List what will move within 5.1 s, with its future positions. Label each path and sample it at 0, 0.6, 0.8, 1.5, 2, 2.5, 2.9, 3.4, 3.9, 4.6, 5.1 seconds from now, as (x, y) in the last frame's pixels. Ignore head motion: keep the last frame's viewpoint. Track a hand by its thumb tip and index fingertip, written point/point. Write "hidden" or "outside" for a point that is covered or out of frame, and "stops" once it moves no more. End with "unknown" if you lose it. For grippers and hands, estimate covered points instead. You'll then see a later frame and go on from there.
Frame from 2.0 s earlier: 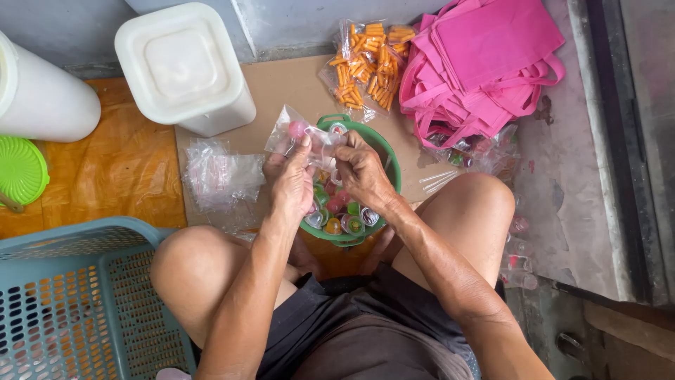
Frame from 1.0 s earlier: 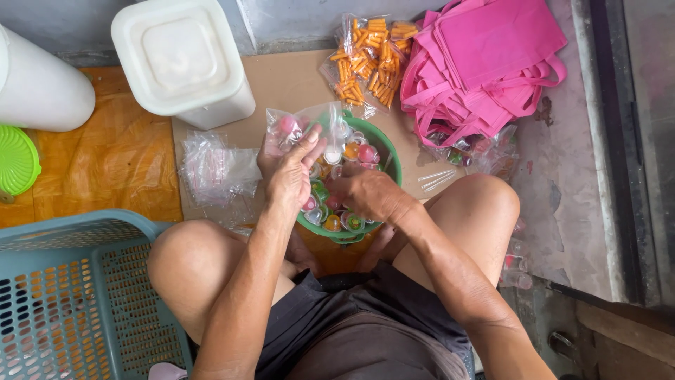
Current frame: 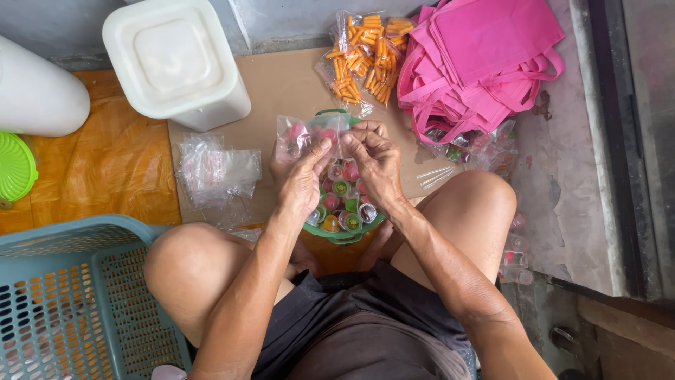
clear zip bag: (312, 135) (313, 135) (315, 135) (323, 140) (309, 132) (312, 137) (313, 138) (312, 137) (310, 141) (308, 136) (298, 135)
pink jelly cup: (296, 134) (299, 130) (303, 131) (304, 137) (280, 138) (284, 141) (289, 141) (290, 141) (287, 140) (283, 138) (275, 138)
red jelly cup: (328, 136) (322, 131) (316, 143) (316, 155) (302, 151) (308, 158) hidden hidden hidden hidden hidden
orange jelly cup: hidden hidden hidden hidden hidden (358, 146) (353, 131) (339, 129) (322, 130) (308, 131) (297, 130)
left hand: (329, 143)/(303, 129) (312, 135)/(307, 128) (309, 134)/(308, 130) (316, 135)/(310, 137) (305, 130)/(293, 131) (316, 139)/(301, 137) (324, 136)/(302, 137) (326, 137)/(306, 126) (323, 137)/(301, 125) (319, 134)/(297, 122) (314, 131)/(287, 121)
right hand: (343, 137)/(340, 137) (332, 145)/(327, 140) (333, 148)/(324, 142) (344, 155)/(332, 146) (355, 148)/(352, 143) (353, 159)/(360, 140) (345, 145)/(362, 127) (344, 141)/(354, 140) (339, 137)/(338, 132) (348, 124)/(341, 120) (319, 177)/(325, 172)

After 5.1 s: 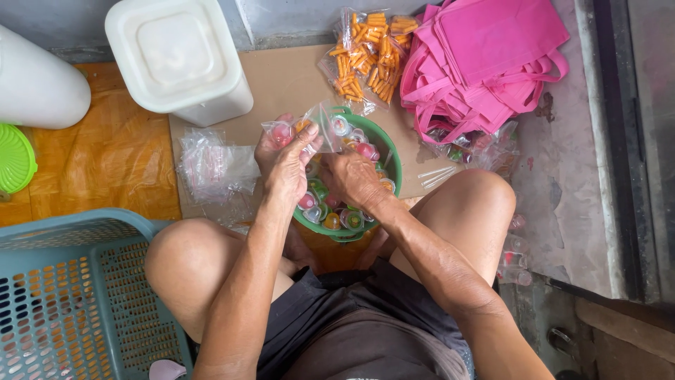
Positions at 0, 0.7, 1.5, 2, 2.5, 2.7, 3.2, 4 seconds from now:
clear zip bag: (302, 132) (306, 132) (313, 138) (316, 141) (325, 134) (337, 143) (341, 149) (345, 152)
pink jelly cup: (280, 134) (284, 134) (292, 139) (296, 139) (316, 156) (325, 163) (329, 170) hidden
red jelly cup: hidden hidden hidden hidden (317, 151) (341, 162) (347, 165) hidden
orange jelly cup: (302, 127) (305, 128) (315, 133) (316, 132) (324, 132) hidden hidden hidden
orange jelly cup: hidden (363, 133) (341, 139) (331, 151) (340, 145) (350, 147) (345, 151) (350, 154)
left hand: (319, 128)/(291, 118) (323, 129)/(296, 119) (330, 134)/(301, 123) (330, 138)/(305, 125) (316, 124)/(311, 128) (333, 131)/(330, 128) (338, 132)/(335, 131) (344, 134)/(342, 137)
right hand: (321, 174)/(327, 169) (352, 147)/(361, 125) (343, 143)/(344, 133) (351, 150)/(342, 145) (351, 137)/(346, 140) (362, 133)/(359, 136) (360, 134)/(365, 116) (354, 137)/(368, 123)

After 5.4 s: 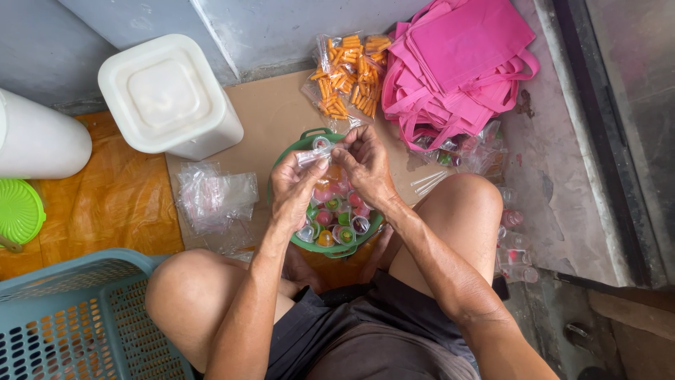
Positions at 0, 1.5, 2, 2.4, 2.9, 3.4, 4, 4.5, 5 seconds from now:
clear zip bag: (325, 172) (329, 174) (320, 185) (309, 176) (327, 160) (508, 120) (471, 162) hidden hidden
orange jelly cup: hidden hidden hidden (297, 184) (324, 170) hidden hidden hidden hidden
orange jelly cup: (333, 172) (338, 178) (323, 188) (314, 180) (343, 168) hidden hidden hidden hidden
left hand: (328, 159)/(323, 153) (309, 169)/(310, 166) (313, 164)/(315, 168) (296, 155)/(293, 158) (291, 146)/(301, 143) (290, 139)/(284, 127) (288, 137)/(276, 124) (213, 152)/(208, 145) (225, 199)/(204, 202)
right hand: (333, 151)/(345, 140) (346, 152)/(359, 138) (328, 167)/(339, 151) (327, 158)/(345, 148) (324, 186)/(327, 152) (498, 120)/(506, 122) (476, 157)/(466, 165) (417, 121)/(425, 95) (379, 145)/(390, 125)

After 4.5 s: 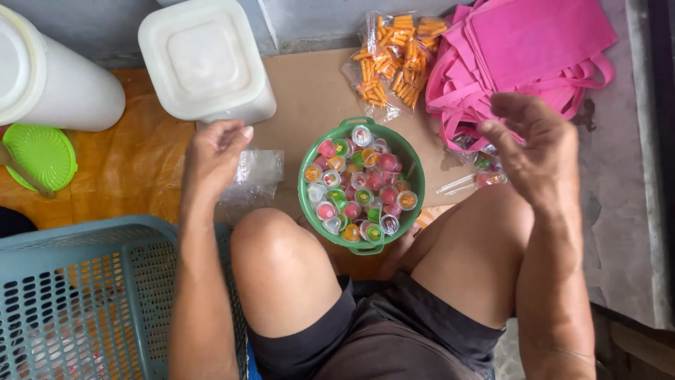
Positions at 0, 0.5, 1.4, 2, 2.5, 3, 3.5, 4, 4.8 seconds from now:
clear zip bag: hidden (248, 167) (244, 167) (237, 165) (223, 127) (334, 131) (352, 150) stops
left hand: (248, 135)/(243, 126) (252, 175)/(231, 176) (233, 179)/(217, 180) (220, 182)/(216, 177) (211, 142)/(212, 141) (339, 165)/(329, 165) (363, 169)/(370, 162) (337, 162)/(342, 155) (353, 158)/(357, 166)
right hand: (482, 128)/(497, 99) (427, 146)/(443, 124) (422, 176)/(428, 132) (422, 182)/(427, 143) (416, 163)/(426, 131) (355, 175)/(364, 153) (376, 160)/(376, 159) (372, 158)/(376, 160) (376, 154)/(369, 156)

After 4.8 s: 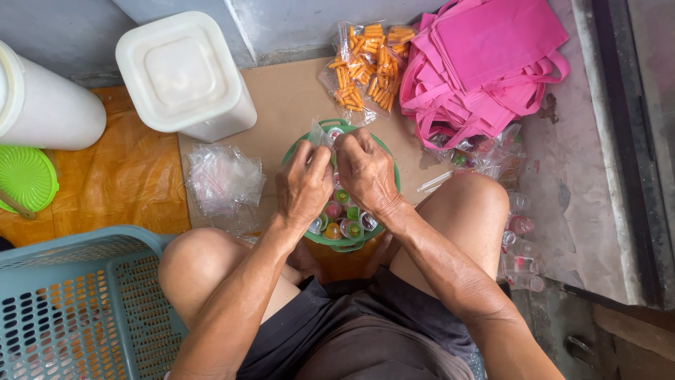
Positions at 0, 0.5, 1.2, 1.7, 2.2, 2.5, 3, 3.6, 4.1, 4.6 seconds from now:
clear zip bag: (321, 140) (342, 134) (282, 136) (272, 141) (280, 141) (285, 147) (288, 146) (296, 137) (276, 129) (280, 132)
green jelly cup: hidden hidden hidden hidden (331, 166) (324, 160) (311, 148) (306, 133) (281, 117) (280, 123)
left hand: (324, 152)/(327, 158) (307, 139)/(345, 154) (301, 139)/(286, 135) (290, 134)/(279, 139) (309, 140)/(292, 140) (322, 145)/(303, 139) (327, 148)/(305, 135) (322, 147)/(306, 135) (279, 120)/(279, 120) (282, 123)/(285, 122)
right hand: (343, 146)/(337, 148) (357, 125)/(355, 119) (324, 170)/(324, 161) (316, 206)/(317, 197) (329, 177)/(331, 160) (324, 165)/(327, 150) (323, 155)/(326, 153) (331, 156)/(321, 168) (311, 197)/(321, 188) (306, 198)/(315, 189)

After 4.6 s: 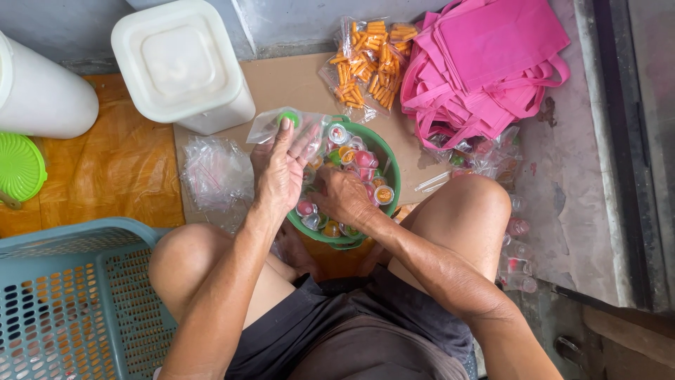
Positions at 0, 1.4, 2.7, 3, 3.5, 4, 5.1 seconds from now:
clear zip bag: (287, 129) (298, 139) (303, 138) (308, 140) (309, 127) (292, 133) (305, 135)
green jelly cup: (288, 120) (296, 129) (297, 125) (297, 127) (283, 126) (271, 130) (281, 131)
green jelly cup: hidden (314, 149) (291, 143) (294, 145) (305, 143) (280, 145) (292, 145)
left hand: (290, 121)/(293, 119) (294, 133)/(307, 146) (306, 136)/(298, 125) (312, 143)/(304, 127) (303, 136)/(294, 128) (308, 136)/(285, 128) (320, 137)/(299, 129)
right hand: (309, 197)/(318, 189) (322, 154)/(326, 146) (329, 162)/(322, 177) (326, 167)/(310, 140) (359, 131)/(359, 120) (317, 166)/(326, 174) (336, 149)/(344, 136)

